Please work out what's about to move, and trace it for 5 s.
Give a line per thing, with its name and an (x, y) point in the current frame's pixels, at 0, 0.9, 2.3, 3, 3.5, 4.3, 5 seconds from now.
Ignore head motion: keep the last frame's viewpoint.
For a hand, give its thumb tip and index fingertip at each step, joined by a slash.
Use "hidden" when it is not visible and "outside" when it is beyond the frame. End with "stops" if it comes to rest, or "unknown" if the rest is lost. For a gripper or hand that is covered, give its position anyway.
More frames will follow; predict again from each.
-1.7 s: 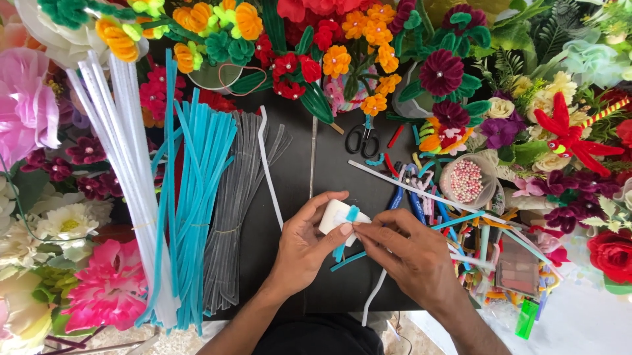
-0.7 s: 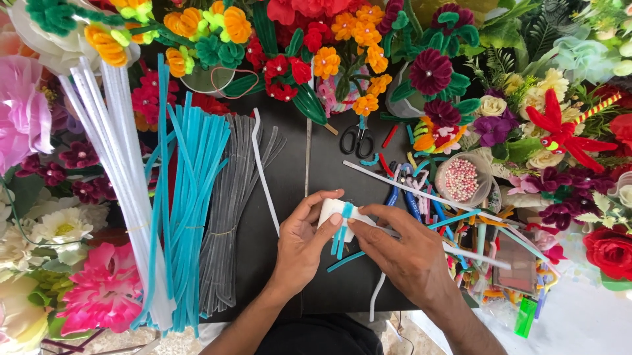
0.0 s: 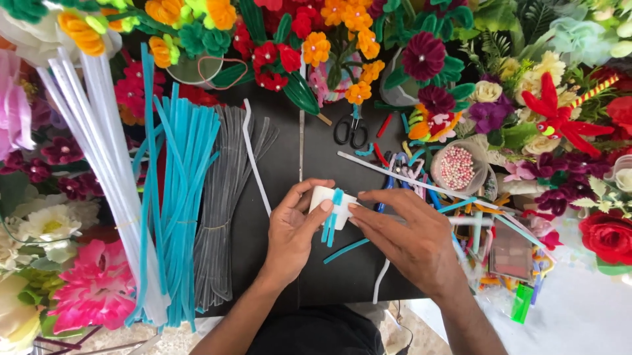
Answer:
left hand: (329, 204)/(330, 186) (331, 215)/(327, 201) (327, 213)/(330, 205) (327, 216)/(329, 208) (330, 215)/(330, 209) (329, 217)/(328, 206) (330, 218)/(328, 204)

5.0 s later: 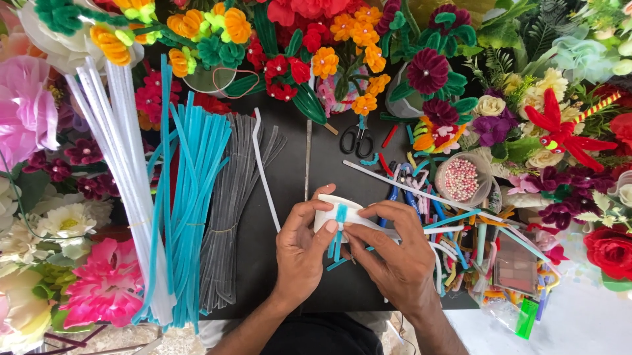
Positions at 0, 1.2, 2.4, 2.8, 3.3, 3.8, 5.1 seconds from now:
left hand: (333, 224)/(331, 211) (335, 227)/(337, 217) (335, 228)/(335, 218) (335, 229)/(336, 220) (334, 229)/(336, 221) (332, 225)/(333, 217) (335, 214)/(338, 194)

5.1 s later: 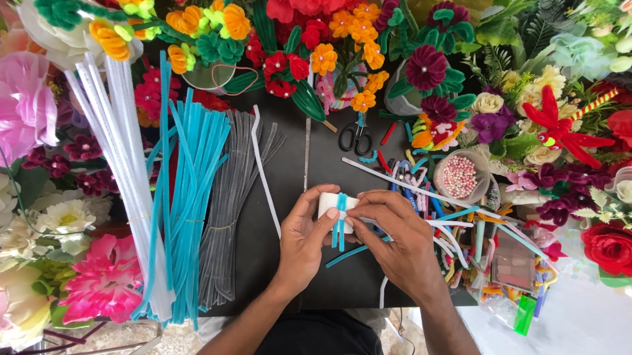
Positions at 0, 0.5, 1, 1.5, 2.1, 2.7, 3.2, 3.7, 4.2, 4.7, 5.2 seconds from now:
white paper cup with blue and white pipe cleaners: (338, 212) (336, 208) (329, 197) (304, 186) (284, 175) (282, 183) (274, 179) (293, 178) (295, 181) (303, 187) (306, 188)
white pipe cleaner: (262, 174) (262, 174) (262, 174) (262, 174) (262, 174) (252, 156) (255, 314) outside (365, 261) (333, 223) (413, 251)
left hand: (335, 210)/(338, 191) (328, 205)/(331, 186) (317, 193)/(320, 173) (291, 181)/(292, 161) (270, 174)/(272, 155) (269, 181)/(272, 163) (263, 178)/(265, 158) (285, 176)/(284, 160) (287, 177)/(288, 160) (296, 183)/(299, 168) (300, 184)/(301, 169)
right hand: (354, 222)/(350, 212) (392, 232)/(394, 221) (399, 247)/(398, 244) (397, 197)/(399, 180) (300, 255)/(288, 248) (282, 250)/(280, 244) (274, 316)/(274, 315) (304, 322)/(279, 303) (348, 249)/(337, 244) (327, 230)/(330, 221) (320, 220)/(329, 216)

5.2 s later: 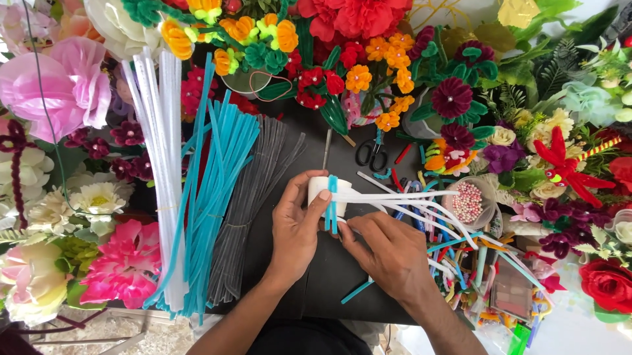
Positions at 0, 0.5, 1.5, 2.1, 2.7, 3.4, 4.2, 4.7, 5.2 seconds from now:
white pipe cleaner: (434, 265) (437, 274) hidden hidden (374, 287) (377, 286) (371, 282) (374, 273) (378, 267)
left hand: (326, 193)/(326, 178) (329, 195)/(330, 180) (335, 201)/(332, 181) (336, 204)/(332, 183) (336, 203)/(335, 183) (336, 204)/(338, 186) (338, 205)/(339, 184) (337, 205)/(336, 194) (332, 203)/(339, 197)
right hand: (341, 228)/(349, 226) (342, 221)/(352, 223) (344, 224)/(351, 225) (343, 222)/(350, 223) (344, 222)/(351, 223) (347, 217)/(352, 207) (349, 217)/(351, 203) stops

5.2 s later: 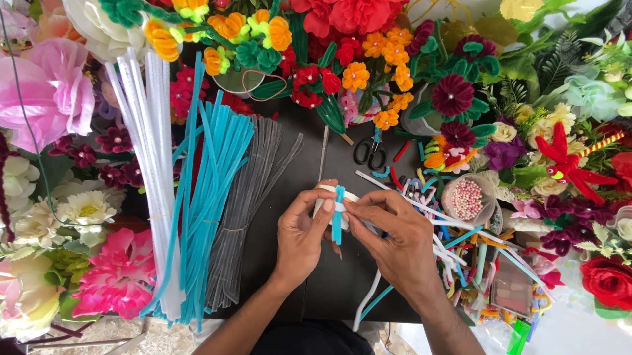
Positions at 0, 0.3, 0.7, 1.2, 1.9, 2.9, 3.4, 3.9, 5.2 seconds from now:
white paper cup with blue and white pipe cleaners: (336, 205) (336, 205) (336, 204) (337, 208) (340, 209) (309, 205) (299, 205) (305, 204) (331, 206)
white pipe cleaner: (426, 208) (426, 208) (426, 208) (426, 208) (426, 208) (417, 202) (498, 199) (550, 258) (410, 252)
left hand: (329, 206)/(336, 200) (330, 205)/(335, 198) (330, 205)/(334, 198) (333, 209)/(335, 202) (331, 208)/(332, 203) (288, 200)/(287, 192) (279, 200)/(279, 190) (289, 201)/(288, 194) (324, 204)/(327, 197)
right hand: (349, 218)/(346, 203) (349, 223)/(346, 198) (354, 225)/(357, 218) (351, 225)/(354, 218) (349, 233)/(354, 230) (426, 213)/(424, 207) (513, 215)/(502, 213) (564, 242)/(569, 238) (397, 256)/(395, 246)

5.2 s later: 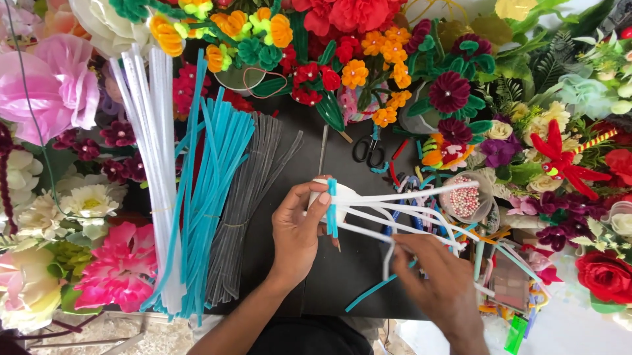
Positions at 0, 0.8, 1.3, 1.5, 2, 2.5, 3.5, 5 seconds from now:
white paper cup with blue and white pipe cleaners: (333, 201) (337, 202) (341, 201) (340, 200) (344, 204) (345, 205) (340, 202) (340, 205)
white pipe cleaner: (410, 248) (412, 243) (405, 249) (406, 250) (432, 267) (431, 268) (377, 282) (382, 275)
left hand: (326, 199)/(328, 192) (332, 200)/(334, 195) (335, 198)/(338, 193) (334, 197)/(337, 192) (338, 200)/(340, 198) (338, 203)/(340, 200) (337, 203)/(327, 176) (336, 202)/(340, 186)
right hand: (398, 250)/(395, 240) (363, 244)/(356, 229) (366, 235)/(368, 232) (365, 236)/(367, 230) (354, 233)/(358, 223) (352, 222)/(360, 219) (351, 220)/(350, 198) (368, 218)/(371, 210)

